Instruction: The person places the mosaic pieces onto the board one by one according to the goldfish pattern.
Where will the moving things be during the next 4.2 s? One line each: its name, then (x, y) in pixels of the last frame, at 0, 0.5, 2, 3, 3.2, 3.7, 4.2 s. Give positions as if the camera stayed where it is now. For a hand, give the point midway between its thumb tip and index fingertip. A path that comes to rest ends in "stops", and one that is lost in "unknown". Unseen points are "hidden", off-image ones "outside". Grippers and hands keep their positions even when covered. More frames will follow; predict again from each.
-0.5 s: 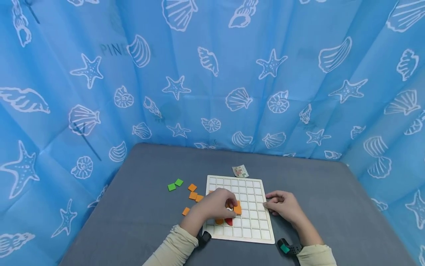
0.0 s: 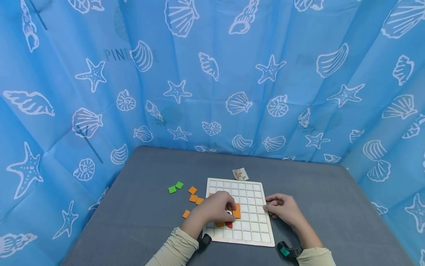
left hand: (240, 216) (239, 215) (229, 204) (193, 214) stops

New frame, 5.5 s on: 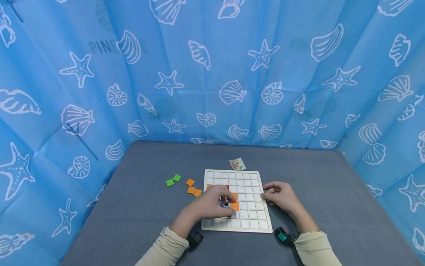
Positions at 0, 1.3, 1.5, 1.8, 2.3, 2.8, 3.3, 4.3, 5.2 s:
orange square tile: (191, 190) (191, 190) (191, 190) (191, 190) (191, 190) (192, 191) (190, 190) (225, 187) (243, 194)
left hand: (240, 209) (238, 214) (236, 208) (219, 191) (198, 187) (196, 192) (196, 191) (231, 189) (249, 195)

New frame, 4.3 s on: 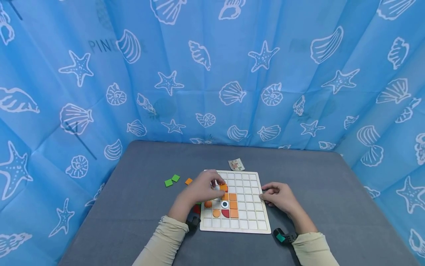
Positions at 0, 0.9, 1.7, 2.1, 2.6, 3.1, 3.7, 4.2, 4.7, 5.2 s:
orange square tile: (224, 188) (242, 195) stops
left hand: (230, 189) (248, 196) (245, 198) (245, 196) (222, 183) (199, 178) (195, 181) (195, 182) (196, 183) (200, 181)

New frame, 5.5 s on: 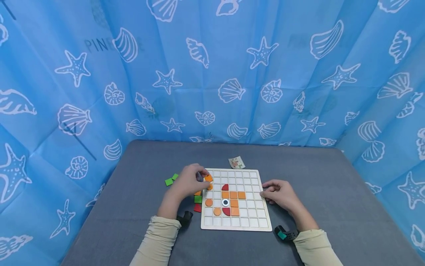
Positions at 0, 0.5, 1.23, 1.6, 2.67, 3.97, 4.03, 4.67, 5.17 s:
orange square tile: (209, 178) (232, 189) (243, 195) (243, 199) (243, 203) stops
left hand: (214, 181) (237, 191) (248, 197) (248, 199) (246, 203) (207, 182) (204, 182) (200, 189) (201, 192)

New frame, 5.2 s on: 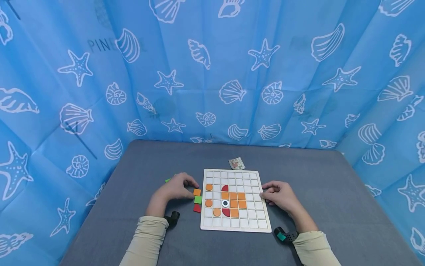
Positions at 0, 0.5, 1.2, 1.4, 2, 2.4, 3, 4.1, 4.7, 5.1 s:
orange square tile: (197, 192) (196, 190) (203, 186) (212, 187) (241, 201) (244, 211) stops
left hand: (201, 192) (200, 192) (208, 188) (216, 190) (244, 203) (248, 213) (248, 213) (207, 190) (202, 206) (203, 206)

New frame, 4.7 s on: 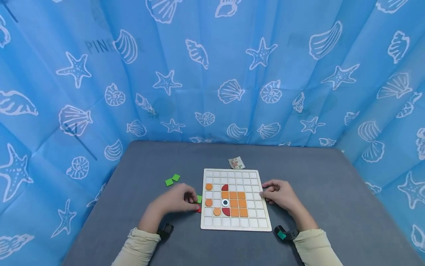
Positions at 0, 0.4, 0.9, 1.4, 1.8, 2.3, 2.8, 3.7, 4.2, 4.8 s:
red tile: (199, 209) (199, 209) (198, 208) (195, 207) (193, 205) (192, 204) (190, 203) (235, 204) (250, 211) (251, 212)
left hand: (202, 205) (203, 206) (202, 206) (201, 209) (201, 208) (200, 208) (198, 207) (242, 208) (257, 214) (257, 212)

